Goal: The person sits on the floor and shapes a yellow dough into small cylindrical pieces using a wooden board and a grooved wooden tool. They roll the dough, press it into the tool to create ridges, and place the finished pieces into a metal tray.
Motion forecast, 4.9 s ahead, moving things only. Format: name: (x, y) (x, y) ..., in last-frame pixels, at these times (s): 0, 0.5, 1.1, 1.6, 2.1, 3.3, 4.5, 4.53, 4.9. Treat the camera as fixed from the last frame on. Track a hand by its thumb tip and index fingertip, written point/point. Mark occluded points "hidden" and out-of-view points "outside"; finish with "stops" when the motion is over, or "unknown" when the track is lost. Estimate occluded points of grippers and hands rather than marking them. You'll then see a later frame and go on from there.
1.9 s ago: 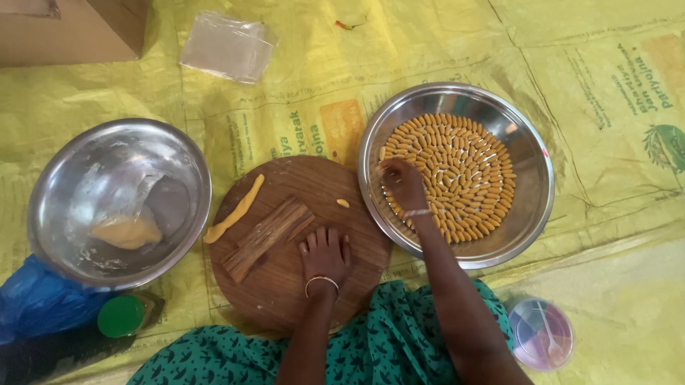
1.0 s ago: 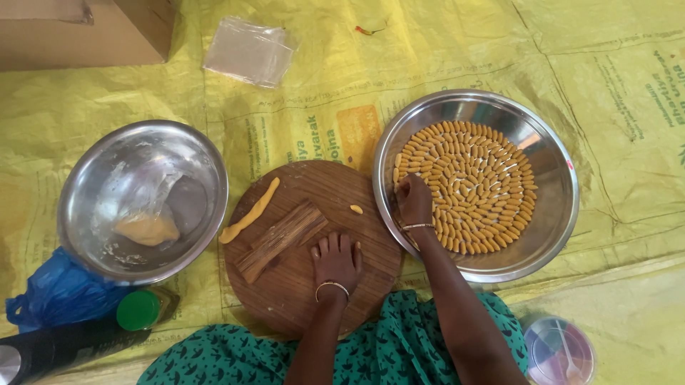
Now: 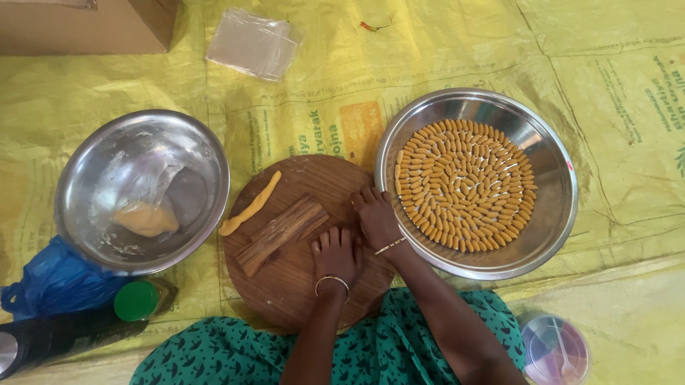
yellow dough rope: (255, 205) (255, 205) (255, 205) (255, 205) (255, 205) (269, 202) (286, 212) stops
grooved wooden tool: (281, 234) (281, 234) (281, 234) (281, 234) (281, 234) (274, 232) (260, 238) (259, 238) (253, 234)
small ridged dough piece: (356, 202) (404, 193) (402, 196) (404, 201) hidden hidden hidden hidden hidden
left hand: (359, 242)/(346, 235) (357, 239)/(344, 236) (358, 240)/(345, 236) (359, 238)/(346, 234) (362, 236)/(350, 229) (301, 253)/(298, 236) (329, 236)/(336, 209) (328, 236)/(336, 209) (325, 244)/(330, 224)
right hand: (360, 213)/(353, 199) (411, 193)/(408, 187) (406, 197)/(404, 193) (409, 205)/(408, 196) (400, 242)/(411, 233) (317, 182)/(305, 168) (341, 228)/(339, 220) (341, 230)/(339, 220) (339, 237)/(336, 218)

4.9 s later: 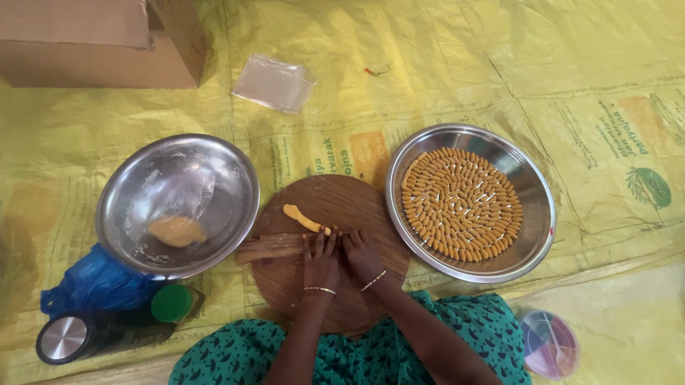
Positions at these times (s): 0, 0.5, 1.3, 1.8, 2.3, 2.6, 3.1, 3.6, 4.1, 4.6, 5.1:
yellow dough rope: (309, 224) (312, 225) (296, 232) stops
left hand: (330, 263)/(334, 244) (334, 247)/(340, 221) (327, 256)/(346, 242) (303, 250)/(324, 238) (286, 251)/(311, 230) (319, 258)/(333, 245) (300, 253)/(324, 241) (288, 249)/(315, 230) (287, 250)/(319, 226) (300, 257)/(327, 233) (313, 257)/(330, 246)
right hand: (345, 255)/(342, 236) (346, 259)/(345, 250) (331, 245)/(329, 214) (304, 258)/(309, 223) (288, 297)/(298, 244) (311, 223)/(321, 191) (312, 260)/(308, 225) (298, 287)/(293, 251) (295, 275)/(305, 240) (309, 251)/(327, 220) (309, 255)/(308, 226)

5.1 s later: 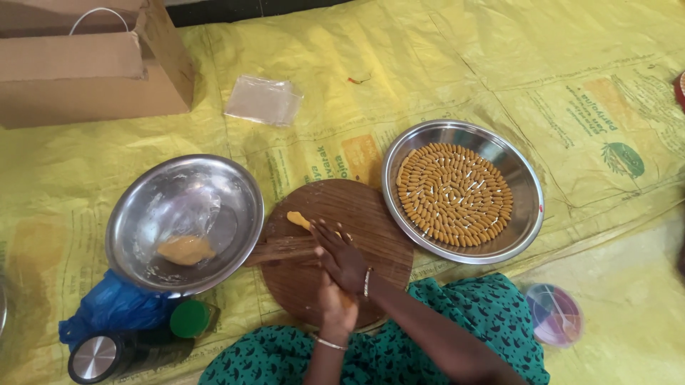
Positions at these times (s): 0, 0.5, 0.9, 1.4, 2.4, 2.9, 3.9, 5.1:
small yellow dough ball: hidden hidden hidden (361, 219) (371, 210) (335, 250) (333, 255) (352, 220)
left hand: (320, 264)/(335, 252) (305, 265)/(325, 252) (319, 264)/(320, 253) (296, 256)/(298, 237) (302, 257)/(309, 244) (323, 249)/(327, 243) (328, 249)/(331, 245) (320, 254)/(325, 242)
right hand: (317, 261)/(312, 234) (314, 262)/(310, 236) (322, 262)/(317, 247) (361, 221)/(363, 215) (377, 216)/(371, 199) (338, 255)/(333, 245) (339, 259)/(331, 244) (356, 224)/(351, 218)

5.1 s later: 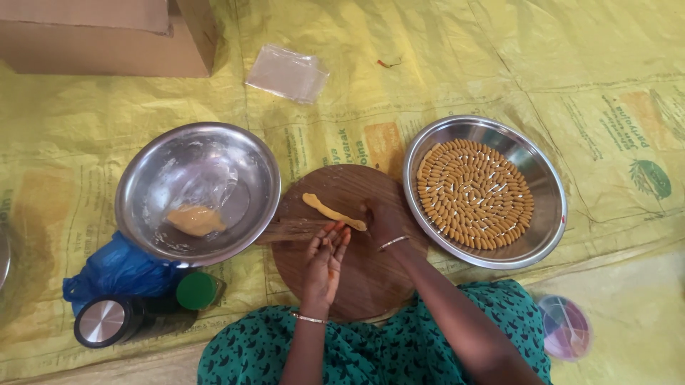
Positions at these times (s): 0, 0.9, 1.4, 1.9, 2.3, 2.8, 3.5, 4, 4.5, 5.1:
small yellow dough ball: (363, 207) hidden hidden (373, 212) (382, 196) stops
left hand: (328, 238)/(334, 227) (295, 242)/(328, 214) (321, 236)/(333, 222) (338, 235)/(327, 208) (312, 236)/(314, 218) (351, 243)/(345, 218) (340, 246)/(344, 219) (344, 246)/(341, 231) (347, 226)/(349, 218) (311, 247)/(318, 243)
right hand: (366, 211)/(361, 205) (308, 244)/(306, 213) (318, 253)/(325, 210) (369, 211)/(367, 218) (383, 199)/(381, 195) (356, 233)/(355, 225) (350, 229)/(348, 219) (346, 226)/(347, 214) (377, 254)/(379, 250) (538, 265)/(536, 259)

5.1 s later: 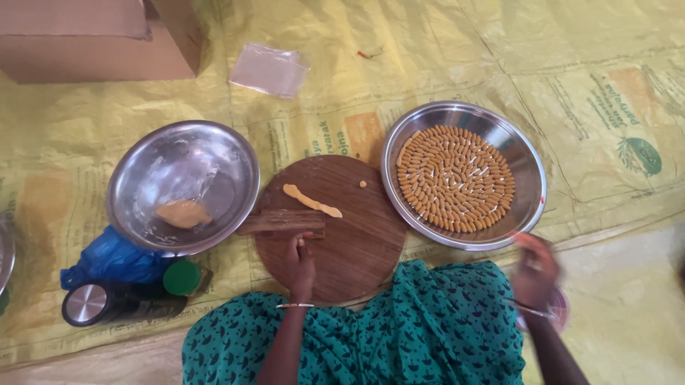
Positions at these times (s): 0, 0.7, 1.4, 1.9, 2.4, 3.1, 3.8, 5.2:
left hand: (302, 238)/(309, 234) (255, 270)/(248, 275) (243, 276)/(239, 287) (249, 253)/(236, 259) (269, 264)/(264, 267) (335, 249)/(332, 232) (327, 223)/(356, 198) (312, 224)/(335, 205)
right hand: (523, 247)/(520, 241) (565, 341)/(565, 333) (550, 313)/(548, 305) (542, 298)/(541, 290) (566, 320)/(567, 311) (570, 291)/(575, 280) (346, 215)/(372, 186) (325, 243)/(321, 211)

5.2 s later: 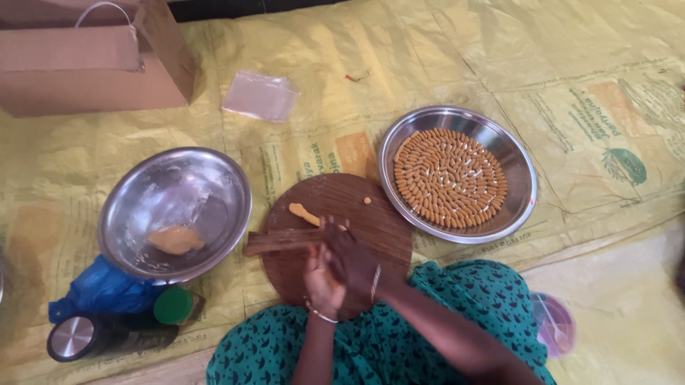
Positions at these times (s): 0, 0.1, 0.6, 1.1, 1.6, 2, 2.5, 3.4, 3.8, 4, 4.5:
left hand: (307, 245)/(329, 225) (296, 247)/(315, 222) (307, 247)/(331, 227) (318, 247)/(341, 228) (317, 248)/(334, 234) (335, 247)/(323, 229) (310, 241)/(302, 226) (311, 242)/(305, 230) (313, 239)/(309, 228) (324, 240)/(317, 228) (341, 255)/(340, 230)
right hand: (320, 264)/(315, 232) (314, 290)/(304, 258) (320, 254)/(331, 224) (334, 242)/(348, 216) (321, 252)/(319, 226) (340, 245)/(332, 242) (371, 213)/(371, 214) (387, 212)/(381, 206) (369, 228)/(367, 212) (345, 236)/(346, 229) (348, 240)/(345, 232)

